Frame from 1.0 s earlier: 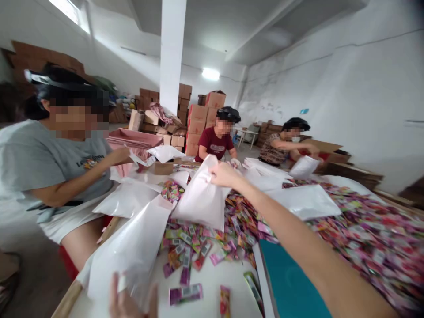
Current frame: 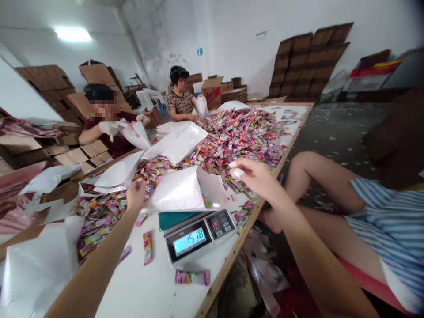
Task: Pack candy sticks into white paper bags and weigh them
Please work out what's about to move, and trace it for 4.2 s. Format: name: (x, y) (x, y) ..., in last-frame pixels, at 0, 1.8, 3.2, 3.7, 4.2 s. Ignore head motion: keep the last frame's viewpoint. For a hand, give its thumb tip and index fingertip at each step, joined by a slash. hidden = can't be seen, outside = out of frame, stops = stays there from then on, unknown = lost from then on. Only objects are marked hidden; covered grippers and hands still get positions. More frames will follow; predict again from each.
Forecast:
white paper bag: (184, 190) (184, 190) (185, 191) (183, 194) (92, 235)
right hand: (231, 172)/(228, 168) (244, 177)/(240, 171) (224, 185)/(220, 181) (210, 183)/(208, 180) outside

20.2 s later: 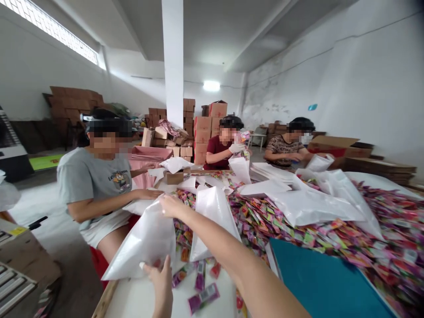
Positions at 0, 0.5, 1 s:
white paper bag: (144, 243) (150, 235) (150, 235)
white paper bag: (213, 216) (223, 211) (300, 232)
right hand: (163, 209)/(161, 201) (226, 188)/(228, 188) (384, 224)/(381, 225)

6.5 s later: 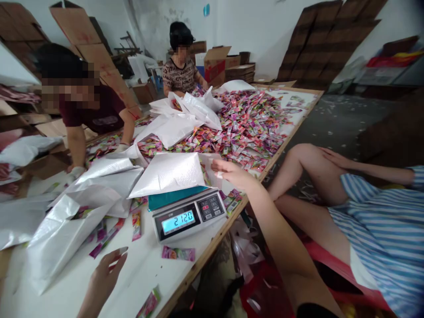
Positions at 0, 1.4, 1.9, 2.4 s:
right hand: (215, 175)/(207, 161) (232, 163)/(237, 158) (242, 169)/(238, 165) (207, 176)/(196, 164)

